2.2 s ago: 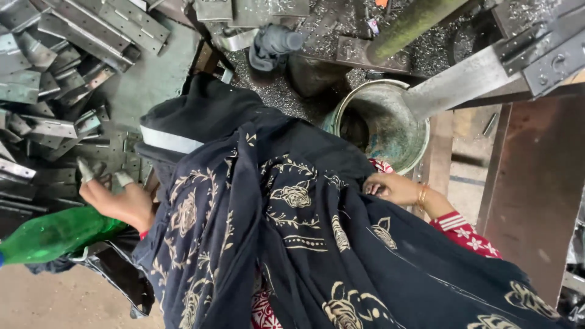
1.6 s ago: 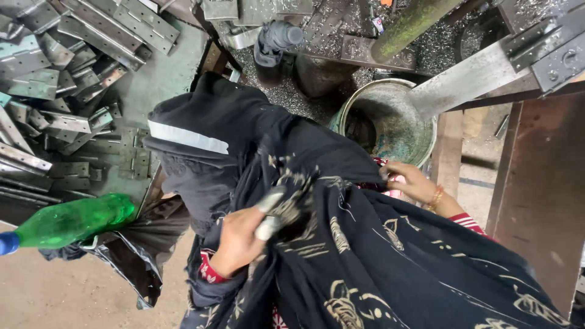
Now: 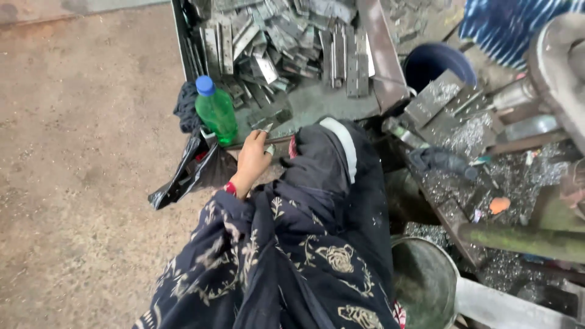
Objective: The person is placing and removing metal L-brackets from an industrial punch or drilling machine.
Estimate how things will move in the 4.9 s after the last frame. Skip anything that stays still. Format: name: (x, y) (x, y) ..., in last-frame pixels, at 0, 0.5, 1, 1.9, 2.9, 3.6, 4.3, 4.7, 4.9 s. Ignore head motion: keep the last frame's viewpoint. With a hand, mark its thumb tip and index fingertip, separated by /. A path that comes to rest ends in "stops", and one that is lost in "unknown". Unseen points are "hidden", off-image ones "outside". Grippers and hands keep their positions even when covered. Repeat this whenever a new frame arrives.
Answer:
cloth-wrapped machine lever: (443, 162) (443, 162) (443, 162) (446, 145) (420, 172) (374, 198) (375, 195) (379, 189) (364, 201)
steel hinge with holes: (468, 102) (468, 102) (468, 102) (468, 102) (468, 102) (471, 92) stops
steel hinge with holes: (270, 117) (270, 117) (258, 114) (448, 113) (430, 131) (441, 122) stops
left hand: (271, 147)/(269, 129) (253, 130)/(249, 109) (242, 117)/(240, 100) (432, 105)/(454, 98) (407, 150)/(406, 144) (409, 139)/(412, 134) (417, 138)/(418, 131) (413, 138)/(412, 133) (414, 138)/(417, 131)

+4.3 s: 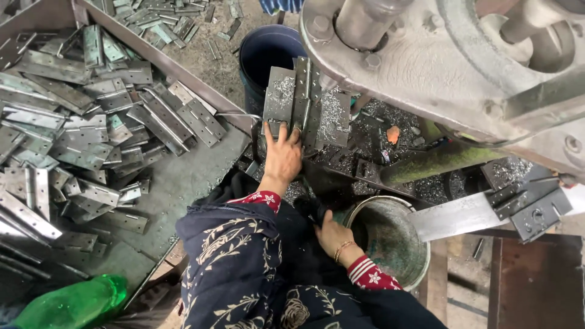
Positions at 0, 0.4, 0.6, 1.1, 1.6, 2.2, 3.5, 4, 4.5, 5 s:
steel hinge with holes: (306, 111) (303, 110) (304, 113) (298, 105) (301, 93) (304, 91) (296, 124) (303, 147) (303, 133) (300, 120)
left hand: (300, 147)/(296, 138) (297, 148)/(293, 142) (298, 148)/(295, 138) (294, 138)/(290, 135) (298, 128)/(294, 125) (300, 126)/(295, 121) (283, 161)/(284, 149) (286, 146)/(282, 136) (287, 151)/(287, 131) (291, 151)/(290, 145)
right hand: (316, 225)/(330, 215) (316, 220)/(329, 203) (311, 226)/(325, 209) (310, 219)/(324, 209) (313, 216)/(328, 208) (313, 218)/(328, 206) (311, 215)/(325, 207) (320, 168)/(327, 152) (318, 158)/(319, 145) (313, 216)/(327, 211)

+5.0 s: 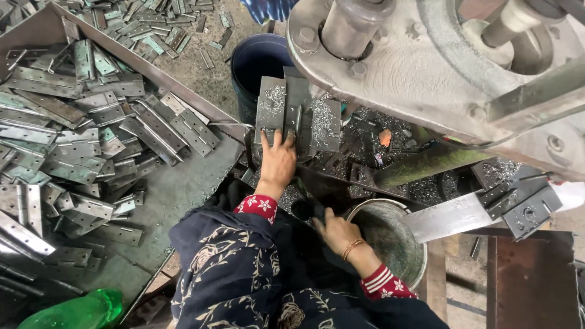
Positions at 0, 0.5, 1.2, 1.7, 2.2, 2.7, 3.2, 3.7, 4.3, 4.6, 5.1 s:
steel hinge with holes: (298, 125) (299, 118) (294, 111) (295, 103) (295, 96) (289, 79) (294, 90) stops
steel hinge with holes: (151, 140) (151, 140) (151, 140) (151, 140) (151, 140) (151, 140) (151, 140) (150, 142) (185, 140) (284, 134) (297, 131)
left hand: (290, 156)/(289, 150) (292, 150)/(288, 145) (290, 150)/(286, 143) (293, 146)/(287, 141) (291, 137)/(286, 133) (289, 122)/(284, 116) (202, 146)/(201, 145) (175, 158)/(153, 153) (180, 167)/(162, 141) (265, 146)/(260, 126) (293, 157)/(287, 147)
right hand: (314, 220)/(328, 214) (310, 216)/(327, 214) (309, 214)/(324, 207) (309, 213)/(324, 205) (305, 220)/(321, 209) (303, 222)/(317, 210) (311, 207)/(326, 195) (315, 208)/(331, 194) (311, 203)/(325, 199) (310, 207)/(324, 200) (310, 212)/(325, 205)

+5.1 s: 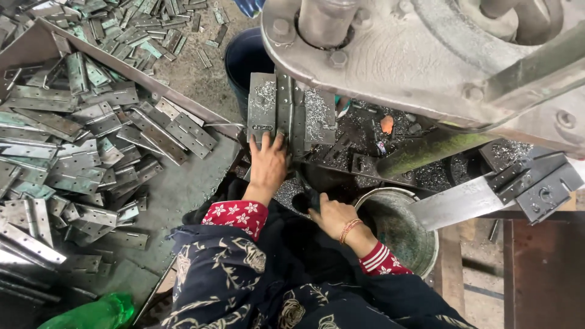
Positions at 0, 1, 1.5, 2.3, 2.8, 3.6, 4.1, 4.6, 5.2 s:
steel hinge with holes: (291, 130) (290, 107) (291, 97) (290, 92) (288, 91) (286, 126) (312, 143) (292, 129) (286, 113)
left hand: (289, 156)/(283, 146) (287, 139)/(284, 134) (288, 137)/(286, 133) (286, 122)/(282, 118) (285, 122)/(282, 119) (280, 160)/(281, 149) (283, 139)/(280, 128) (287, 160)/(287, 145) (288, 148)/(283, 142)
right hand: (310, 211)/(325, 202) (309, 219)/(324, 209) (307, 223)/(321, 212) (309, 212)/(324, 203) (308, 219)/(322, 207) (306, 202)/(322, 198) (329, 150)/(333, 142) (309, 173)/(309, 151) (312, 224)/(323, 199)

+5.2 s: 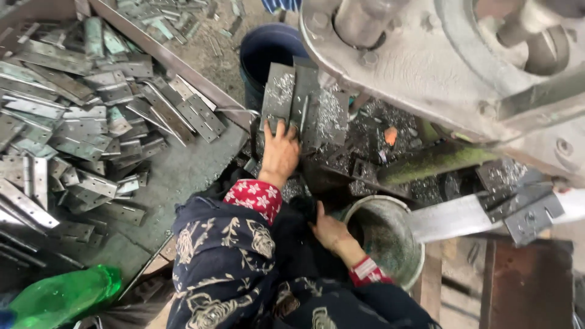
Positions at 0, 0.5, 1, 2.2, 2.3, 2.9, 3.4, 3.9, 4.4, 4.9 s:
cloth-wrapped machine lever: (304, 210) (305, 207) (307, 206) (303, 201) (305, 208) (305, 200) (308, 199) (311, 194) stops
steel hinge with holes: (304, 113) (305, 108) (304, 108) (304, 87) (304, 84) (304, 89) stops
brownish steel hinge with holes: (170, 115) (170, 115) (170, 115) (170, 115) (170, 115) (170, 115) (168, 121) (185, 164) (186, 185) (169, 186)
left hand: (300, 147)/(294, 141) (298, 139)/(295, 134) (302, 142)/(297, 136) (301, 123)/(296, 120) (301, 121)/(297, 117) (270, 128)/(269, 122) (190, 145)/(169, 137) (182, 181)/(161, 167) (182, 196)/(175, 180) (160, 193)/(148, 180)
right hand: (311, 225)/(324, 202) (309, 222)/(322, 199) (310, 221)/(322, 197) (311, 214)/(323, 190) (310, 221)/(324, 196) (313, 212)/(324, 188) (315, 203)/(324, 182) (318, 201)/(326, 181) (316, 203)/(326, 183) (318, 202)/(327, 186)

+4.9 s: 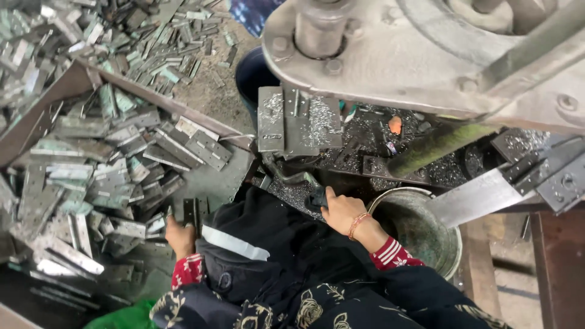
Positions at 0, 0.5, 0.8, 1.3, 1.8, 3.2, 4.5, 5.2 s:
cloth-wrapped machine lever: (316, 198) (316, 198) (316, 201) (316, 207) (318, 215) (319, 218) (320, 220) (293, 206)
brownish steel hinge with holes: (194, 216) (250, 150) (300, 143) (298, 141) (300, 135) (299, 120) (298, 103) (292, 137)
left hand: (187, 223)/(175, 214) (243, 155)/(231, 127) (286, 152)/(284, 135) (296, 167)/(291, 160) (294, 162)/(292, 153) (298, 158)/(294, 155) (296, 131)/(293, 128) (289, 178)/(285, 170)
right hand: (324, 208)/(331, 190) (323, 209)/(331, 189) (324, 210)/(332, 187) (324, 216)/(332, 192) (327, 228)/(335, 202) (326, 230)/(335, 206) (326, 231)/(336, 208) (293, 214)/(294, 181)

